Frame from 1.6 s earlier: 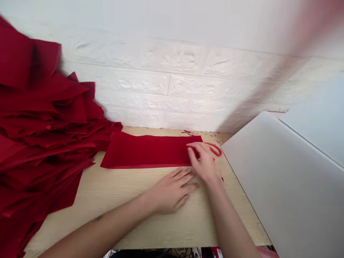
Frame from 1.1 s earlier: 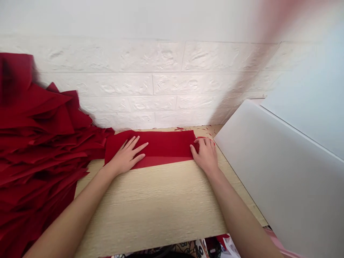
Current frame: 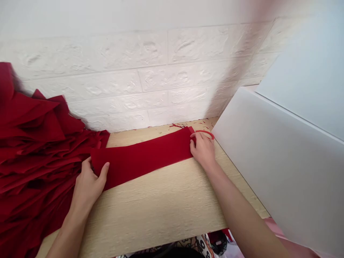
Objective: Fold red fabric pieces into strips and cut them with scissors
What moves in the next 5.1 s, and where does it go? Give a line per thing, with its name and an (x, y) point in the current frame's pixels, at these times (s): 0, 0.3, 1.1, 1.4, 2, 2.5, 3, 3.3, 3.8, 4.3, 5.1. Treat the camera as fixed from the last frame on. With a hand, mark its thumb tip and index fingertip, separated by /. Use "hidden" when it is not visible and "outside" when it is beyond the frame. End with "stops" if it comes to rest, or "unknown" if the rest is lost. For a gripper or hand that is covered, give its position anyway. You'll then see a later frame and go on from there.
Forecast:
long red fabric strip: (145, 158) (146, 146) (142, 147) (137, 148) (134, 153) stops
left hand: (108, 162)/(95, 156) (105, 143)/(91, 132) (99, 146)/(87, 131) (94, 147)/(78, 131) (174, 133)/(176, 126) (176, 134)/(176, 130) (176, 136)/(177, 132) (175, 135)/(181, 130) (176, 133)/(177, 133) (177, 131)/(176, 131) (177, 129)/(177, 129)
right hand: (194, 141)/(191, 138) (195, 139)/(195, 136) (194, 138)/(193, 137) (189, 138)/(190, 135) (185, 139)/(186, 135) (185, 138)/(185, 138) (186, 137)/(186, 138) (186, 137)/(186, 138) (185, 137)/(184, 138) (185, 137)/(183, 138) (183, 139)/(183, 139)

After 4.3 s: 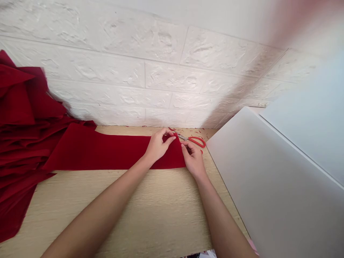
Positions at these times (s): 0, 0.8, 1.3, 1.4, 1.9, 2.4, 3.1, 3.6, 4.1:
long red fabric strip: (119, 153) (118, 152) (117, 152) (117, 152) (116, 148) (117, 148) (117, 149) (116, 150) (112, 151)
left hand: (173, 137)/(173, 137) (173, 135)/(174, 134) (172, 132)/(173, 133) (172, 132)/(172, 132) (167, 120)/(165, 122) (167, 119)/(166, 121) (166, 118)/(165, 120) (165, 118)/(165, 121) (170, 122)/(171, 125)
right hand: (181, 144)/(178, 145) (178, 146)/(178, 146) (178, 146)/(177, 146) (178, 146)/(177, 146) (178, 146)/(178, 150) (178, 146)/(178, 152) (179, 146)/(179, 155) (177, 148)/(179, 160) (191, 145)/(191, 140)

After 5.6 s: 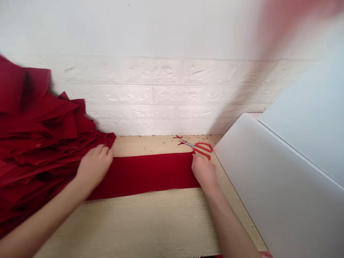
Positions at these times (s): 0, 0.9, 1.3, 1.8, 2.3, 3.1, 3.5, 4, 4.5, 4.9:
long red fabric strip: (145, 174) (148, 172) (148, 173) (146, 172) (134, 171) (146, 172) (149, 172) (144, 172) stops
left hand: (116, 154)/(116, 157) (118, 169)/(117, 153) (116, 168)/(116, 153) (116, 169)/(116, 154) (118, 171)/(118, 155) (117, 169)/(116, 154) (116, 170)/(115, 154) (111, 173)/(111, 156) (111, 174)/(109, 157) (106, 184)/(111, 178)
right hand: (195, 155)/(196, 157) (194, 154)/(195, 157) (193, 155)/(195, 157) (192, 156)/(197, 157) (135, 170)/(143, 155) (189, 161)/(190, 152) (210, 157)/(202, 161) (194, 168)/(190, 168) stops

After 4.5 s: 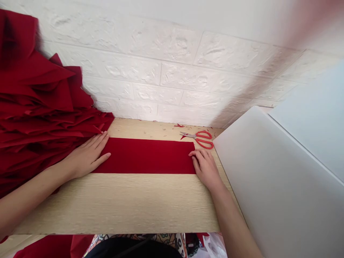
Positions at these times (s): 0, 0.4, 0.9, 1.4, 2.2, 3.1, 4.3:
long red fabric strip: (144, 156) (142, 156) (139, 149) (138, 148) (141, 155) (140, 155) (137, 157)
left hand: (108, 154)/(107, 137) (103, 163)/(108, 158) (98, 158)/(102, 160) (88, 152)/(94, 152) (89, 148)/(91, 153) (90, 145)/(87, 151) (84, 154)/(76, 153)
right hand: (194, 157)/(189, 156) (195, 158)/(188, 158) (180, 166)/(185, 156) (191, 155)/(190, 158) (195, 150)/(194, 156) (195, 149)/(196, 154) (194, 148)/(195, 152)

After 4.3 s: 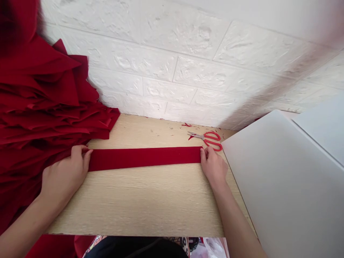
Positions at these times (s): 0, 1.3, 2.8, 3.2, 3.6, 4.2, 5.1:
long red fabric strip: (144, 157) (149, 157) (152, 156) (139, 156) (147, 155) (143, 151) (143, 152)
left hand: (90, 152)/(81, 150) (90, 152)/(91, 153) (150, 174)/(148, 149) (169, 162)/(168, 147) (124, 151)/(131, 142) (184, 157)/(180, 148) (180, 155)/(175, 153)

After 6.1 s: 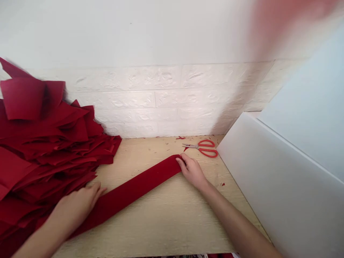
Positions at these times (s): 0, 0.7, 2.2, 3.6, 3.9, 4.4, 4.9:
long red fabric strip: (129, 192) (125, 191) (134, 192) (116, 194) stops
left hand: (99, 188)/(95, 198) (171, 155)/(170, 161) (172, 152)/(175, 155) (171, 151)/(171, 156) (171, 154)/(174, 156) (173, 153)/(175, 158) (173, 155)/(170, 163)
right hand: (178, 158)/(179, 165) (175, 154)/(174, 154) (173, 155)/(175, 161) (174, 153)/(173, 158) (175, 154)/(175, 161) (175, 153)/(174, 158) (176, 153)/(172, 156)

